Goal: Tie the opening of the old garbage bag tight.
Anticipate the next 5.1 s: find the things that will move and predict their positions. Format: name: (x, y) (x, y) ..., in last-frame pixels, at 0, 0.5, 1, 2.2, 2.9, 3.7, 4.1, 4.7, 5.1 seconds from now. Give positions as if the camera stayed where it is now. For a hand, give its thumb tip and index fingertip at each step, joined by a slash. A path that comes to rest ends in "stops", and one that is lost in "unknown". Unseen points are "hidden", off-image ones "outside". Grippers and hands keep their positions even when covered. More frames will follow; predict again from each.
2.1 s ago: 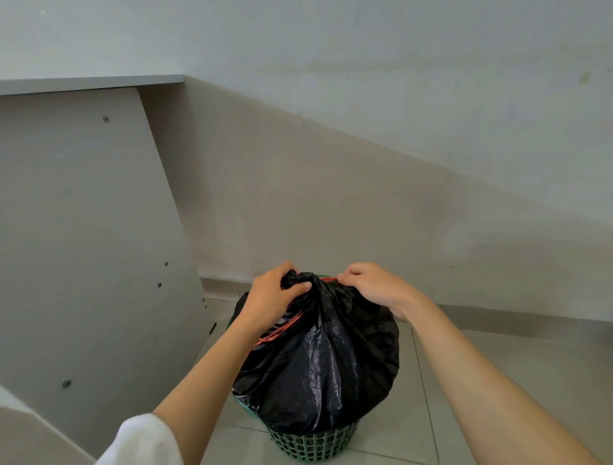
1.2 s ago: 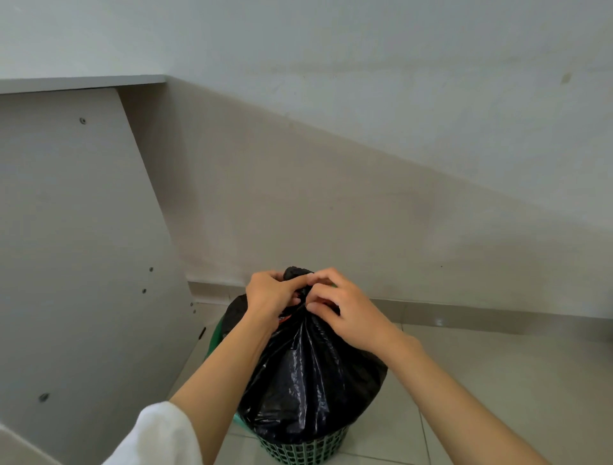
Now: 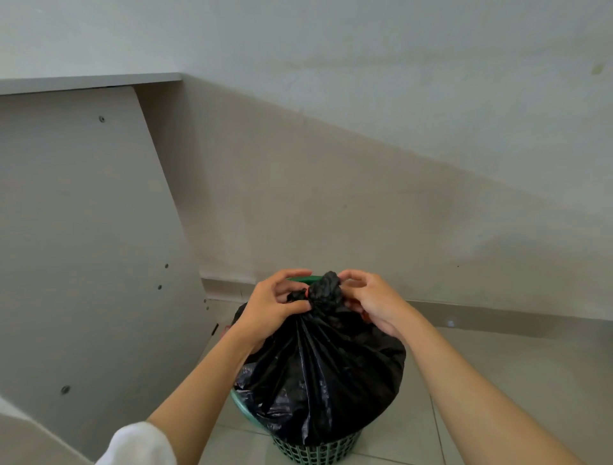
full black garbage bag with red drawstring: (319, 366) (316, 356) (317, 368) (320, 372) (320, 373) (319, 367) (314, 364) (307, 366) (306, 363)
left hand: (310, 306)/(312, 274) (304, 268)/(298, 264) (306, 294)/(304, 274) (319, 281)/(319, 281) (322, 282)/(326, 287) (302, 269)/(304, 272) (301, 265)/(305, 271) (293, 265)/(297, 273) (295, 260)/(300, 265)
right hand: (335, 289)/(332, 286) (327, 283)/(324, 288) (316, 283)/(315, 292) (316, 283)/(321, 288) (321, 283)/(311, 284) (330, 264)/(327, 286) (327, 292)/(327, 307) (298, 273)/(307, 271) (300, 285)/(308, 298)

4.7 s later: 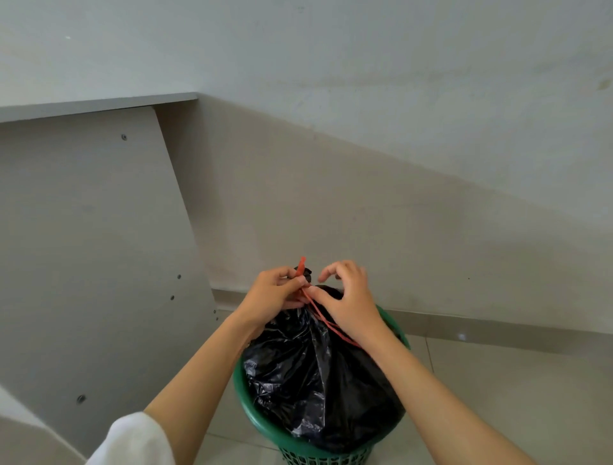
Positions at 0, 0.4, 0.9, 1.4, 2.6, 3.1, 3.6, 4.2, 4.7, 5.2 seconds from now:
full black garbage bag with red drawstring: (319, 379) (317, 376) (327, 376) (316, 375) (319, 381) (323, 380) (324, 373) (322, 372) (319, 373) (331, 367)
left hand: (304, 277)/(308, 285) (306, 273)/(311, 277) (301, 276)/(306, 277) (303, 276)/(306, 278) (315, 294)/(314, 295) (308, 303)/(308, 305) (290, 294)/(289, 301) (291, 322)/(292, 324) (286, 337)/(266, 308) (310, 348)/(308, 350)
right hand: (309, 285)/(319, 283) (311, 297)/(319, 310) (330, 293)/(344, 313) (317, 268)/(300, 260) (315, 283)/(313, 291) (341, 299)/(343, 307) (357, 308)/(362, 308) (341, 301)/(343, 293) (324, 403)/(307, 327) (331, 343)/(331, 311)

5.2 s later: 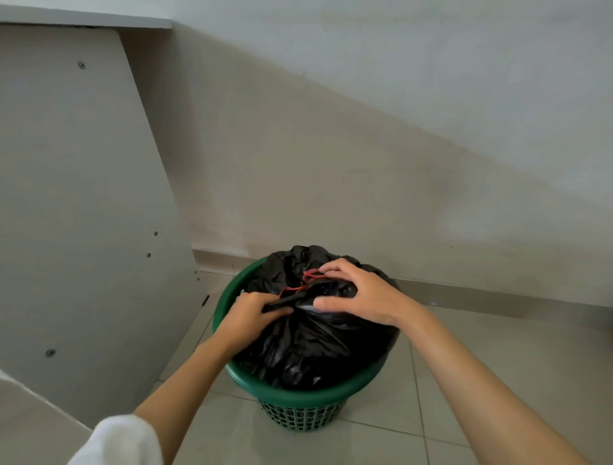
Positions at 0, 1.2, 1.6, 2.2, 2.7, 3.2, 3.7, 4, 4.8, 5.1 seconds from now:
full black garbage bag with red drawstring: (311, 326) (295, 326) (295, 329) (305, 330) (297, 335) (304, 337) (299, 335) (303, 332) (318, 314) (325, 309)
left hand: (292, 307)/(289, 309) (275, 295)/(277, 312) (273, 301)/(271, 310) (271, 304)/(267, 289) (250, 296)/(250, 292) (240, 286)/(229, 292) (228, 305)/(234, 314) (232, 303)/(239, 315) (236, 296)/(245, 308) (237, 295)/(247, 312)
right hand: (313, 302)/(315, 271) (269, 311)/(277, 290) (263, 320)/(269, 269) (281, 314)/(283, 276) (263, 316)/(265, 290) (257, 315)/(268, 304) (276, 284)/(284, 282) (286, 269)/(295, 269) (315, 249)/(321, 248) (335, 213)/(341, 217)

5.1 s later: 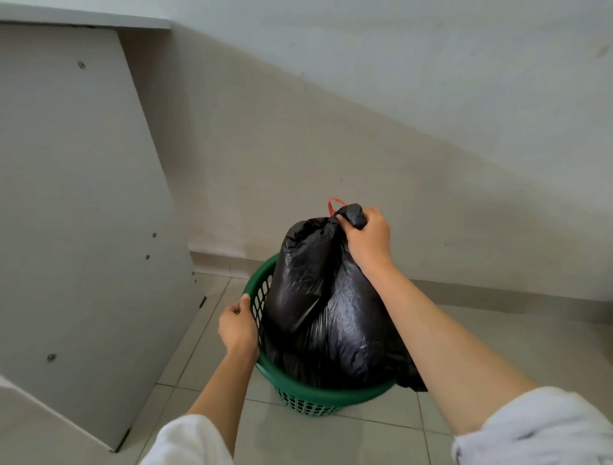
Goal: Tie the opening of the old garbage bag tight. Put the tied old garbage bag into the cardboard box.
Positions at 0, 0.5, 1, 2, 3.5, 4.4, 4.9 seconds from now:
full black garbage bag with red drawstring: (330, 307) (341, 276) (324, 268) outside hidden hidden hidden
left hand: (241, 295)/(252, 312) (248, 295)/(258, 303) (246, 204)/(250, 198) outside unknown
right hand: (339, 213)/(344, 216) (373, 178)/(377, 181) (336, 161)/(343, 166) outside unknown

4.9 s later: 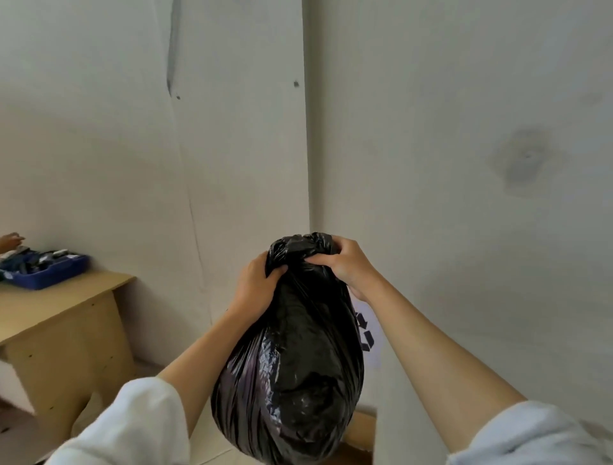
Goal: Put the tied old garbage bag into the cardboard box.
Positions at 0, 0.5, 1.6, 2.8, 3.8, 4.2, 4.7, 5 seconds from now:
full black garbage bag with red drawstring: (290, 355) (282, 348) (330, 458) (328, 436) (314, 458) (313, 453) (320, 454) (320, 454)
left hand: (286, 266)/(288, 258) (287, 301)/(291, 298) (334, 409)/(339, 404) (287, 415)/(290, 413) (285, 412)/(290, 413) (287, 412)/(288, 409) (304, 322)/(305, 324) (345, 316)/(346, 316)
right hand: (305, 260)/(306, 246) (300, 299)/(303, 292) (337, 414)/(347, 406) (330, 399)/(338, 404) (297, 456)/(300, 426) (299, 444)/(304, 425) (316, 343)/(322, 343) (364, 345)/(370, 340)

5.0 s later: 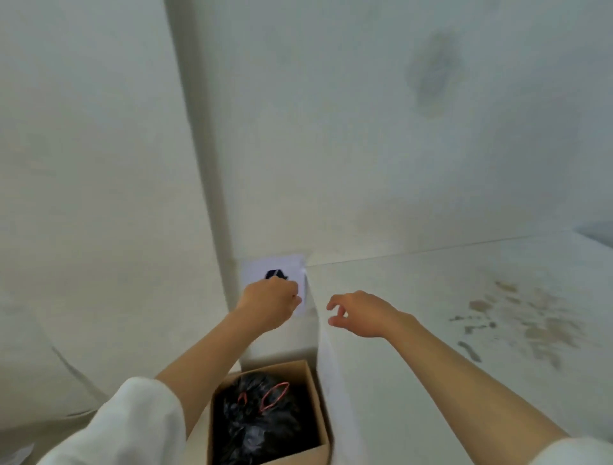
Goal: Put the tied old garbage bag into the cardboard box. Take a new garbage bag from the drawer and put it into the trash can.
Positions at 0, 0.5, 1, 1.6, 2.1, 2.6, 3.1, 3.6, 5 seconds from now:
left hand: (298, 289)/(293, 288) outside/(593, 336) outside outside outside outside outside outside outside
right hand: (328, 316)/(328, 306) outside outside outside outside outside outside outside outside

